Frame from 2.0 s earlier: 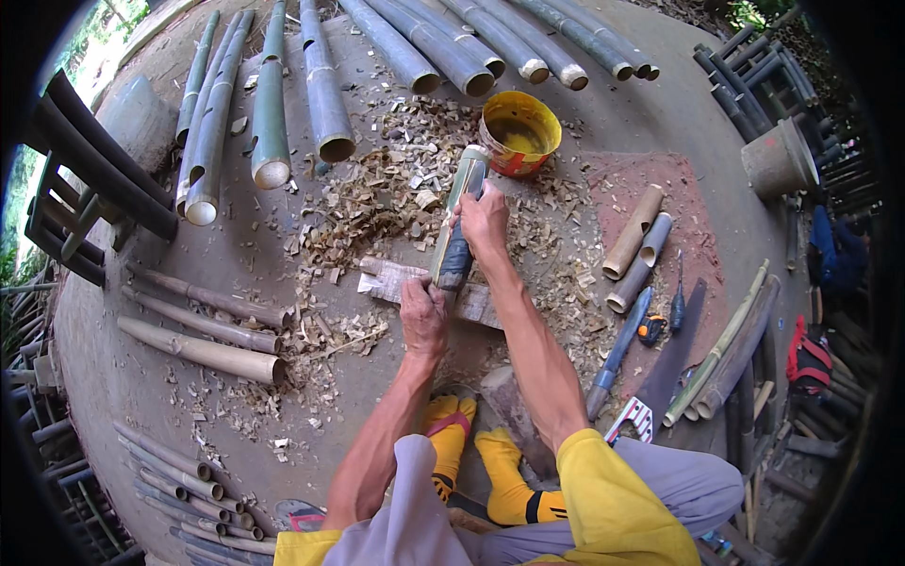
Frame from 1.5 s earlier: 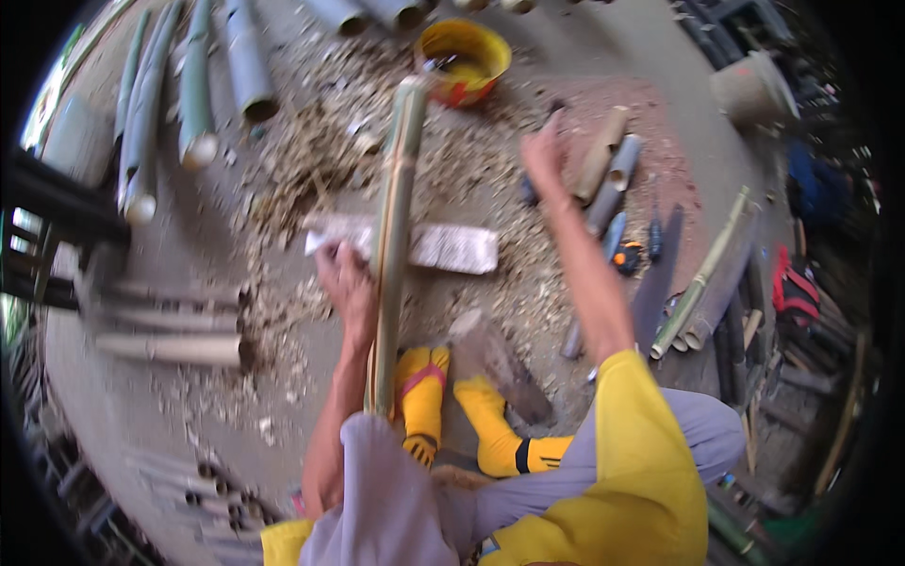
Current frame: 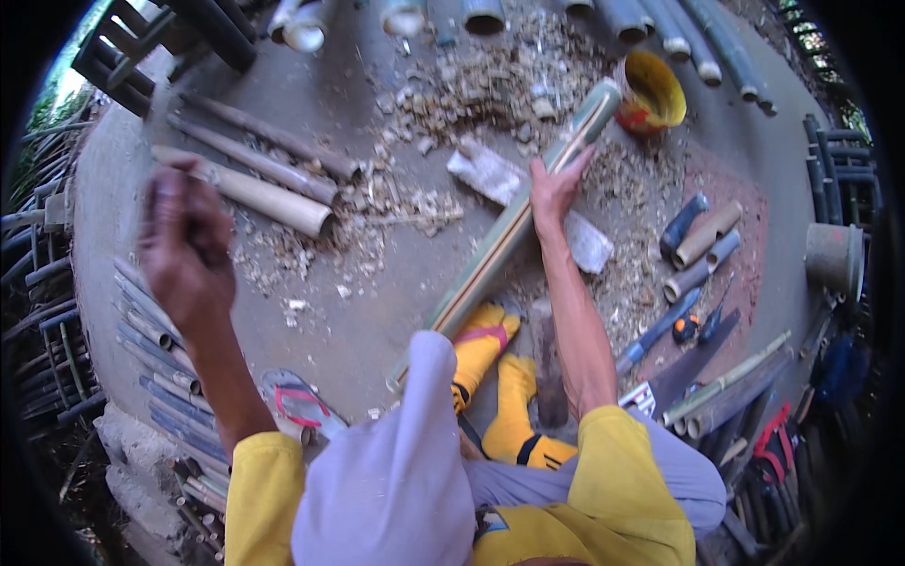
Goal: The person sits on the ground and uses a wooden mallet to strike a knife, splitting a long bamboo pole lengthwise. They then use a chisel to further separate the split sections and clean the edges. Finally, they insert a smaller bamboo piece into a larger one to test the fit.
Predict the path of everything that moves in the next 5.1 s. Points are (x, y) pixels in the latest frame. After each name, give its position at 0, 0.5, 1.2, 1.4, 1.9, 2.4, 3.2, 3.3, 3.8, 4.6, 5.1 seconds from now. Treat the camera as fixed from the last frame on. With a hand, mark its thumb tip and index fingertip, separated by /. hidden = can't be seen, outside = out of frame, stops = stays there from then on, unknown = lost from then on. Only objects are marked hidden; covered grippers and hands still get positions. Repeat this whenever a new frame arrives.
long split green bamboo pole: (502, 241) (500, 239) (506, 218) (486, 208) (439, 230) (433, 230) (427, 223) (427, 230) (441, 233) stops
flat pale wooden plank: (526, 202) (526, 202) (526, 202) (526, 202) (521, 200) (506, 205) (508, 215) stops
long machete with blue-grey handle: (655, 333) (655, 333) (655, 333) (655, 333) (655, 333) (655, 333) (646, 330) (640, 338) (511, 174) (466, 218) (476, 224)
thick wooden club mallet: (549, 361) (549, 361) (549, 361) (549, 361) (549, 361) (549, 361) (549, 361) (549, 361) (549, 361) (548, 341) (543, 343)
left hand: (167, 176)/(195, 156) (348, 44)/(385, 27) (467, 293)/(454, 260) (429, 291)/(421, 249) (451, 243)/(438, 200) (414, 253)/(413, 222) (409, 245)/(409, 209) (422, 246)/(416, 204) (546, 268)/(542, 264) (404, 280)/(395, 252) (412, 269)/(404, 237)
right hand: (536, 160)/(599, 148) (536, 156)/(597, 144) (573, 172)/(605, 150) (623, 267)/(624, 226) (554, 263)/(582, 226) (530, 282)/(562, 255) (608, 343)/(622, 348) (596, 361)/(609, 365) (554, 329)/(602, 293) (531, 377)/(576, 345) (530, 376)/(571, 348)

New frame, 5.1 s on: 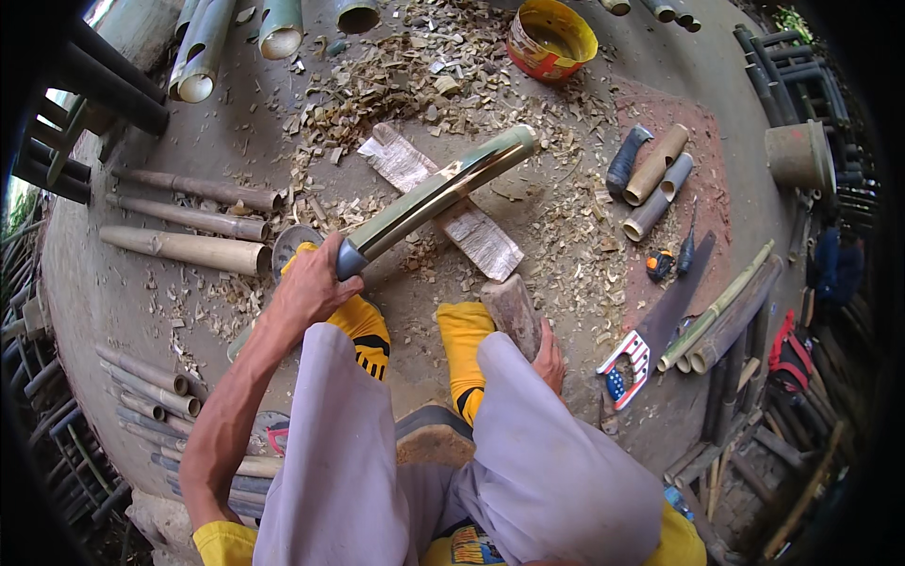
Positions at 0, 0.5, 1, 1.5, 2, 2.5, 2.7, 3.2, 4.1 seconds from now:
long machete with blue-grey handle: (400, 219) (398, 218) (392, 212) (377, 225) (372, 227) (371, 227) (375, 224) (376, 224) (385, 229)
thick wooden club mallet: (516, 320) (518, 321) (530, 324) (526, 183) (508, 159) (524, 142) (475, 189) (483, 192) (562, 272)
left hand: (354, 280)/(339, 251) (355, 278)/(335, 252) (345, 272)/(337, 246) (338, 276)/(330, 252) (337, 279)/(328, 254) (342, 278)/(329, 253) (340, 279)/(327, 254) (336, 275)/(324, 248) (335, 285)/(322, 257)
right hand: (512, 357)/(546, 318) (513, 358)/(549, 318) (518, 371)/(561, 333) (510, 225)/(553, 162) (492, 214)/(547, 135) (500, 207)/(575, 123) (482, 214)/(506, 135) (477, 220)/(518, 141) (533, 302)/(583, 262)

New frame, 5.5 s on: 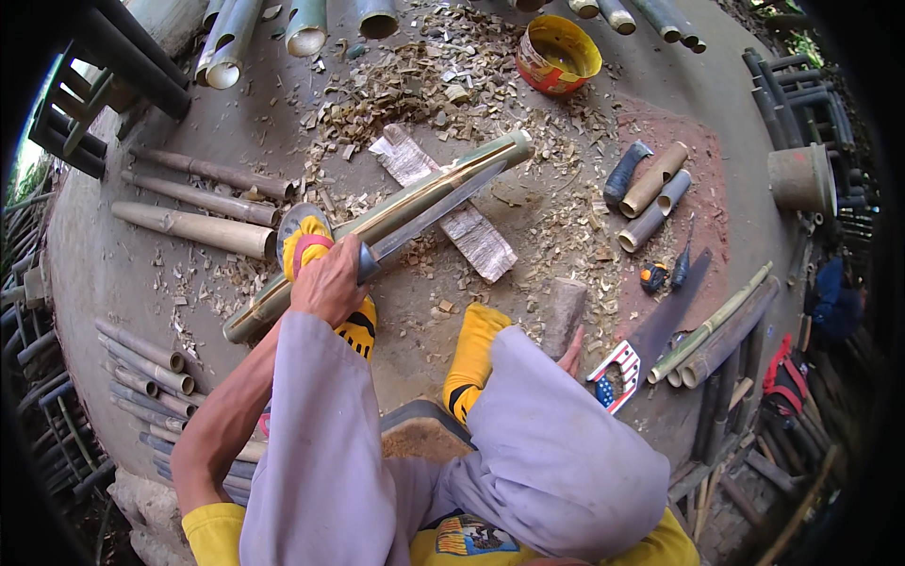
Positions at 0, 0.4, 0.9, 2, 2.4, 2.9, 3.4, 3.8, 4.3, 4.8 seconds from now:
long machete with blue-grey handle: (417, 224) (403, 217) (397, 222) (390, 225) (389, 222) (391, 226) (383, 228) (384, 227) (384, 235) (392, 236)
thick wooden club mallet: hidden hidden hidden (516, 212) (519, 212) (493, 235) (450, 227) (458, 220) (434, 234) (533, 265)
left hand: (361, 286)/(350, 254) (351, 280)/(339, 251) (345, 279)/(331, 253) (336, 281)/(325, 257) (337, 280)/(324, 257) (334, 280)/(323, 258) (331, 278)/(321, 258) (333, 280)/(322, 259) (333, 280)/(323, 261) (344, 303)/(336, 267)

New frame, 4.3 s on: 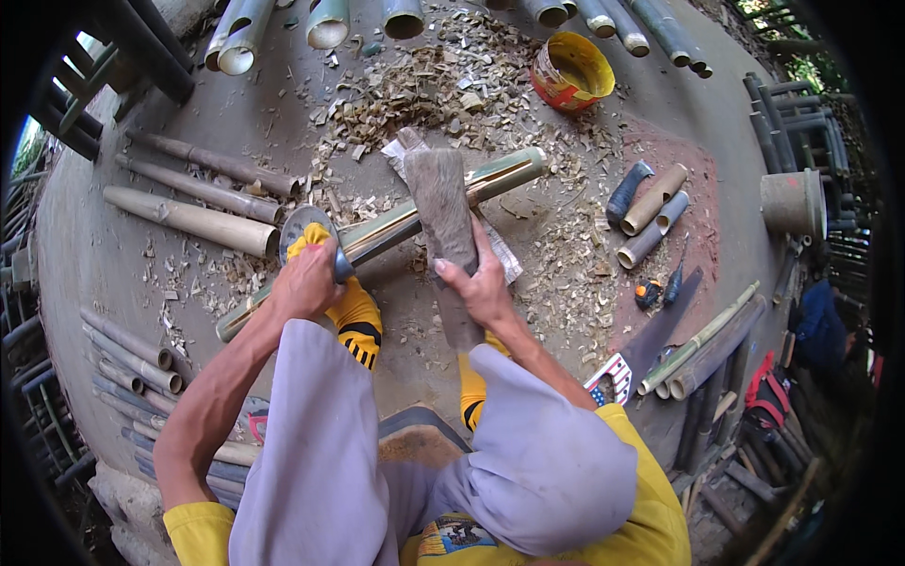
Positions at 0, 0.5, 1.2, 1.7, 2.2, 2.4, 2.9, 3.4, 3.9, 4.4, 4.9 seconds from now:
long machete with blue-grey handle: (393, 238) (404, 240) (494, 242) (450, 230) (389, 225) (407, 213) (395, 222) (394, 225) (391, 227) (392, 225) (396, 218)
thick wooden club mallet: (448, 241) (529, 251) (605, 380) (618, 388) (613, 381) (602, 371) (573, 338) (576, 335) (616, 265) (481, 249) (504, 244)
left hand: (339, 281)/(329, 261) (352, 306)/(344, 269) (533, 245)/(519, 231) (393, 305)/(404, 209) (345, 279)/(345, 237) (368, 273)/(347, 261) (351, 275)/(336, 261) (351, 274)/(336, 259) (345, 274)/(334, 260) stops
right hand: (442, 266)/(477, 207) (516, 307)/(556, 268) (516, 354)/(561, 327) (486, 378)/(529, 342) (498, 383)/(541, 350) (505, 381)/(549, 350) (512, 373)/(556, 344) (519, 360)/(564, 333) (521, 291)/(577, 245) (464, 254)/(502, 205) (469, 256)/(502, 206)

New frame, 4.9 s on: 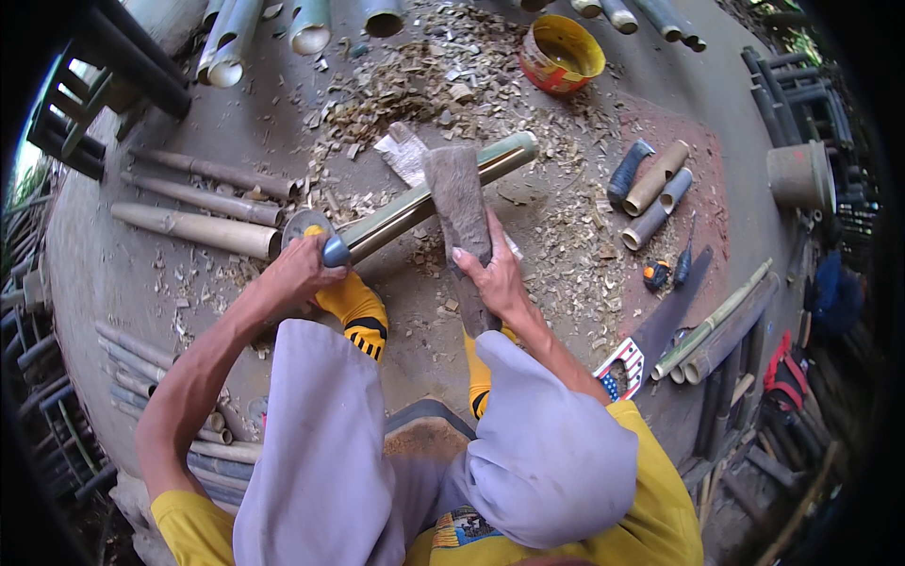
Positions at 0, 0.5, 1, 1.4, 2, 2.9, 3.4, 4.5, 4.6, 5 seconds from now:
long split green bamboo pole: (383, 226) (383, 226) (383, 226) (383, 226) (383, 226) (321, 221) (377, 265) stops
long machete with blue-grey handle: (389, 222) (399, 216) (522, 152) (326, 133) (664, 186) (589, 233) (485, 203) (403, 239) stops
thick wooden club mallet: (462, 233) (586, 338) (600, 374) (573, 363) (573, 363) (573, 363) (573, 363) (549, 335) (548, 337) (557, 324)
left hand: (343, 275)/(335, 267) (348, 274)/(356, 216) (523, 146)/(511, 138) (283, 262)/(278, 207) (481, 243)/(463, 168) (276, 234)/(282, 229) (376, 285)/(394, 276) (363, 292)/(343, 278) (368, 295)/(345, 279) (365, 300)/(347, 279)
right hand: (460, 253)/(491, 200) (543, 352)/(583, 318) (534, 358)/(573, 331) (532, 351)/(575, 324) (584, 280)/(600, 252) (543, 319)/(563, 305) (485, 302)/(519, 278) (523, 446)/(560, 428) (525, 438)/(561, 419) (543, 375)/(578, 340)

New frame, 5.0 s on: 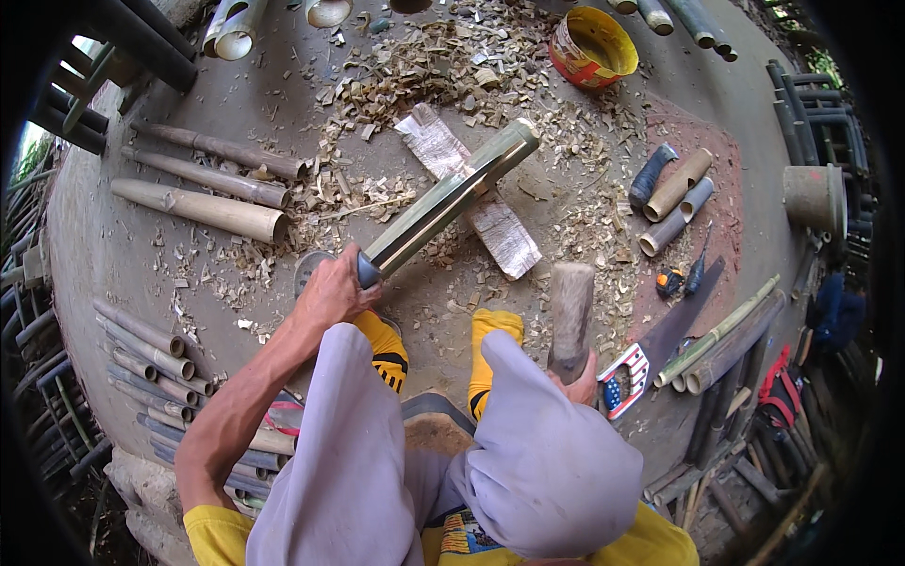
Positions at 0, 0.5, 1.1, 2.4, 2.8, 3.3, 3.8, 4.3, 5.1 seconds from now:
long machete with blue-grey handle: (417, 231) (413, 234) (418, 239) (417, 240) (414, 241) (396, 219) (436, 145) (409, 232) (403, 230)
thick wooden club mallet: (570, 324) (558, 154) (507, 148) (451, 215) (499, 251) (563, 338) (567, 333) (566, 337) (493, 234)
left hand: (373, 286)/(355, 262) (372, 289)/(353, 268) (378, 292)/(356, 272) (376, 289)/(358, 269) (369, 291)/(354, 269) (353, 273)/(336, 252) (362, 229)/(354, 186) (365, 296)/(349, 263) (358, 287)/(343, 261)
right hand: (549, 372)/(586, 339) (534, 242)/(596, 162) (510, 232)/(559, 143) (489, 273)/(513, 192) (504, 309)/(542, 241) (541, 377)/(580, 349) (542, 374)/(582, 345) (544, 375)/(585, 346) (482, 272)/(532, 211)

